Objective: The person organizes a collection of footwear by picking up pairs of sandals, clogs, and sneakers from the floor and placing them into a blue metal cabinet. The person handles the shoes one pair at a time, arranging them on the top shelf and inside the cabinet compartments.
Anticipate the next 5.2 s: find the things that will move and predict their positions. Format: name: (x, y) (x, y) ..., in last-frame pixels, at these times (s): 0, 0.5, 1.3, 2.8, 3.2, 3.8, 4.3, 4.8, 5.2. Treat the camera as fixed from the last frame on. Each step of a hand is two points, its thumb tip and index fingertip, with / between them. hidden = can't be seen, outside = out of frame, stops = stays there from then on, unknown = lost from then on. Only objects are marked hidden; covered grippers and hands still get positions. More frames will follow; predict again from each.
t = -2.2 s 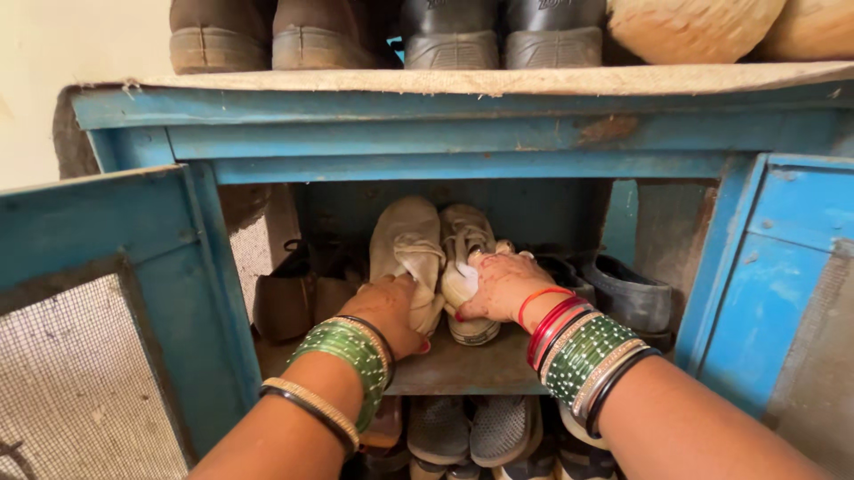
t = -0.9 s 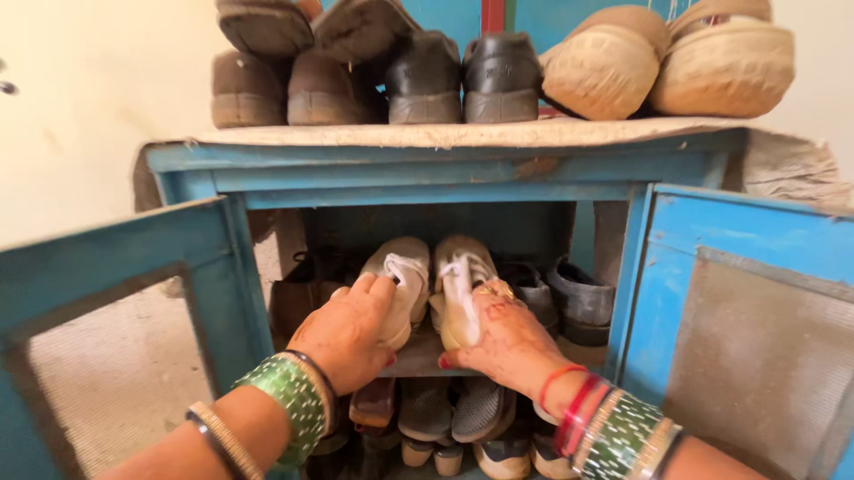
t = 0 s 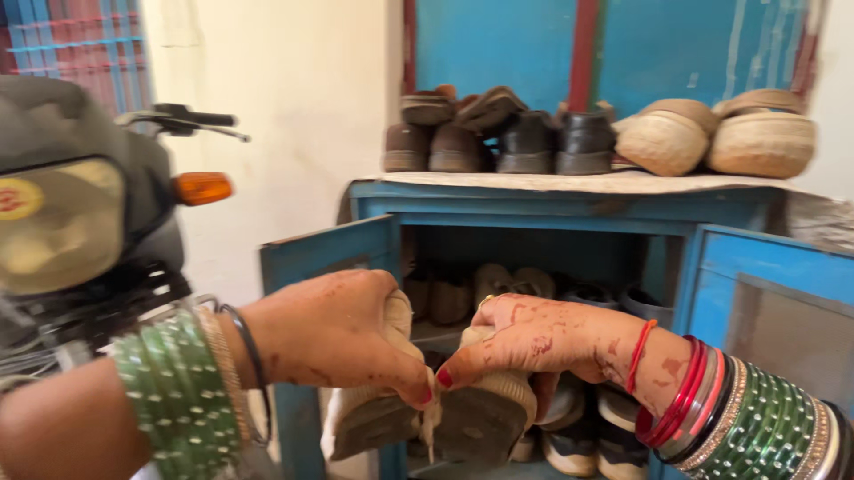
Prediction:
white lace-up sneaker: (374, 396) outside outside hidden hidden hidden hidden hidden hidden
white lace-up sneaker: (483, 404) outside outside hidden hidden hidden hidden hidden hidden
brown canvas shoe: (416, 295) (416, 295) (416, 295) (416, 295) (416, 295) (416, 278) (425, 283) (419, 277) (421, 271)
brown canvas shoe: (451, 297) (451, 297) (451, 297) (451, 297) (451, 297) (451, 277) (455, 296) (453, 289) (452, 287)
left hand: (420, 400)/(377, 348) outside/(12, 479) outside (346, 429)/(340, 382) (419, 359)/(416, 337) (437, 315)/(427, 295) (431, 320)/(418, 296) (426, 306)/(419, 289) (426, 313)/(419, 294)
right hand: (445, 380)/(468, 373) outside/(223, 448) outside (383, 390)/(398, 324) (479, 355)/(493, 311) (441, 323)/(449, 291) (441, 324)/(461, 299) (437, 321)/(458, 295) (436, 328)/(456, 296)

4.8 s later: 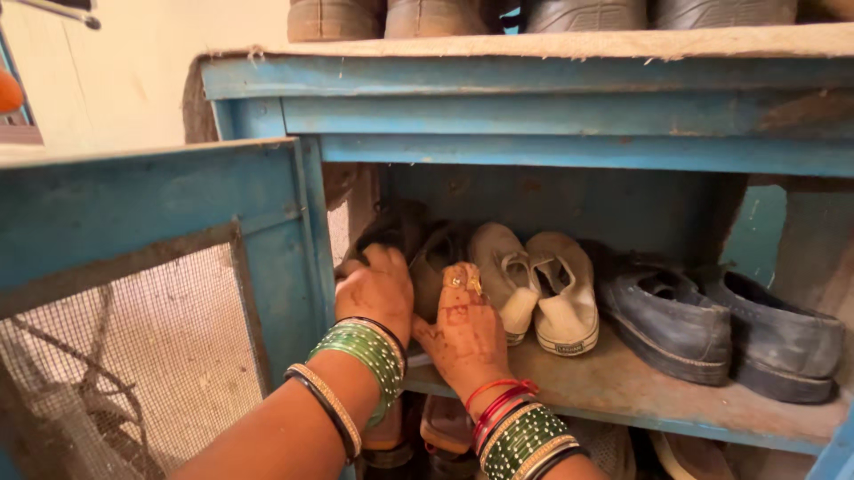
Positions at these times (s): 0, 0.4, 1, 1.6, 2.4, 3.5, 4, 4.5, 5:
brown canvas shoe: (380, 243) (378, 235) (372, 220) (370, 365) hidden hidden hidden hidden hidden
brown canvas shoe: (435, 264) (433, 260) (453, 261) (692, 301) hidden hidden hidden hidden hidden
left hand: (392, 288)/(382, 260) (388, 307)/(376, 274) (411, 303)/(378, 248) (435, 428)/(339, 284) unknown
right hand: (409, 315)/(444, 272) (408, 326)/(441, 274) (437, 288)/(475, 270) (552, 329)/(626, 243) unknown

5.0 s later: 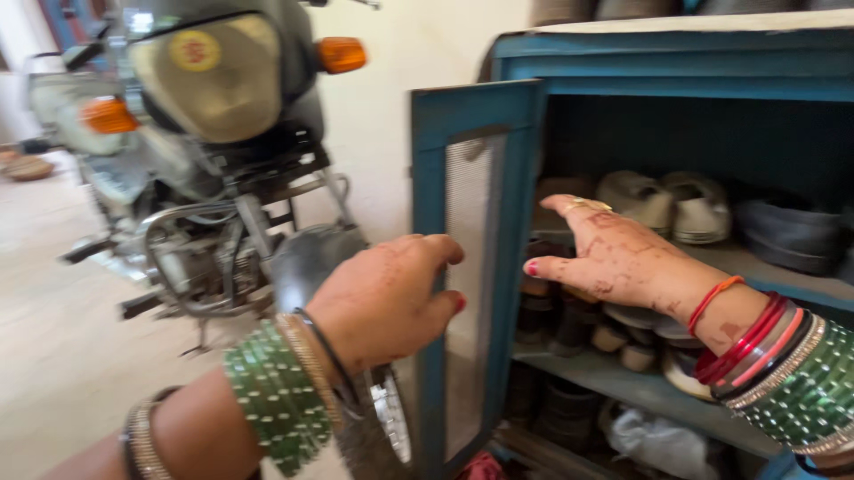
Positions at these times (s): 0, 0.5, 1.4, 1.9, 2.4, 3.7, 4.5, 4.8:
cream canvas shoe with striped sole: (635, 203) (635, 203) (635, 203) (652, 208) (625, 220) (620, 216) (677, 213) (604, 235)
cream canvas shoe with striped sole: (697, 208) (697, 208) (716, 205) (728, 208) (706, 223) (685, 222) (805, 222) (785, 233)
left hand: (460, 300)/(456, 252) (638, 252)/(630, 233) (650, 251)/(627, 233) (675, 248)/(677, 214) (672, 263)/(656, 205) (670, 263)/(641, 226) (755, 164)/(734, 160) (703, 122)/(654, 127)
right hand: (534, 269)/(551, 198) (678, 242)/(711, 193) (698, 243)/(729, 215) (701, 251)/(723, 216) (698, 246)/(718, 229) (679, 277)/(684, 240) (734, 252)/(720, 202) (698, 235)/(660, 206)

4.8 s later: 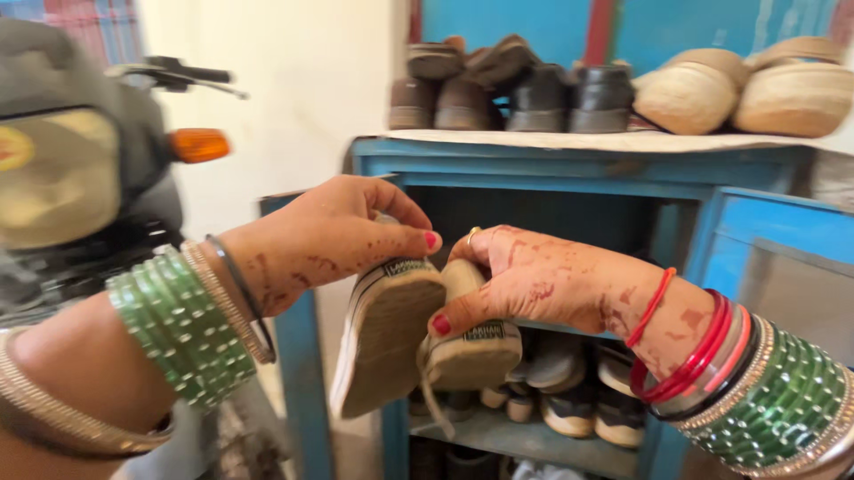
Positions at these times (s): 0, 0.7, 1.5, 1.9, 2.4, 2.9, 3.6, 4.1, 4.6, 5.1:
cream canvas shoe with striped sole: (384, 333) outside hidden hidden hidden hidden hidden hidden hidden hidden
cream canvas shoe with striped sole: (470, 336) outside outside outside hidden hidden hidden hidden hidden hidden
left hand: (439, 241)/(421, 238) outside outside outside outside (309, 322)/(304, 265) (505, 187)/(497, 118) (495, 198)/(496, 119) stops
right hand: (434, 335)/(429, 303) outside outside outside outside (410, 232)/(435, 138) (560, 209)/(592, 121) (554, 192)/(589, 125) (559, 200)/(595, 121) (556, 201)/(595, 120)

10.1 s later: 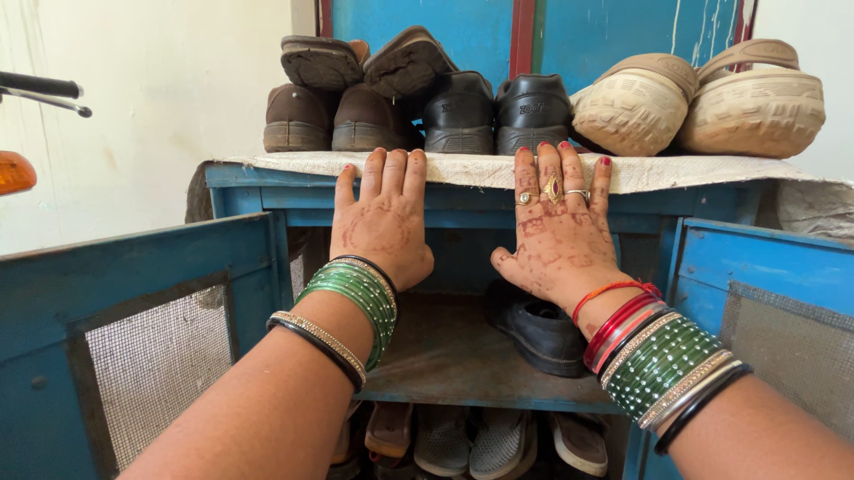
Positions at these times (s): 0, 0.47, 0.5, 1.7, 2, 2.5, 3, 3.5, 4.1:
black leather shoe: (542, 333) (542, 333) (542, 333) (542, 333) (542, 333) (542, 333) (542, 324) (522, 333) (486, 347)
black leather shoe: hidden hidden hidden (626, 338) (626, 338) (626, 338) (607, 295) (586, 290) (571, 309)
right hand: (494, 253)/(529, 148) (495, 252)/(530, 147) (495, 252)/(530, 147) (513, 247)/(527, 153) (560, 264)/(559, 244) (549, 351)/(573, 305) (557, 352)/(573, 308) (533, 360)/(532, 324) (501, 376)/(538, 310)

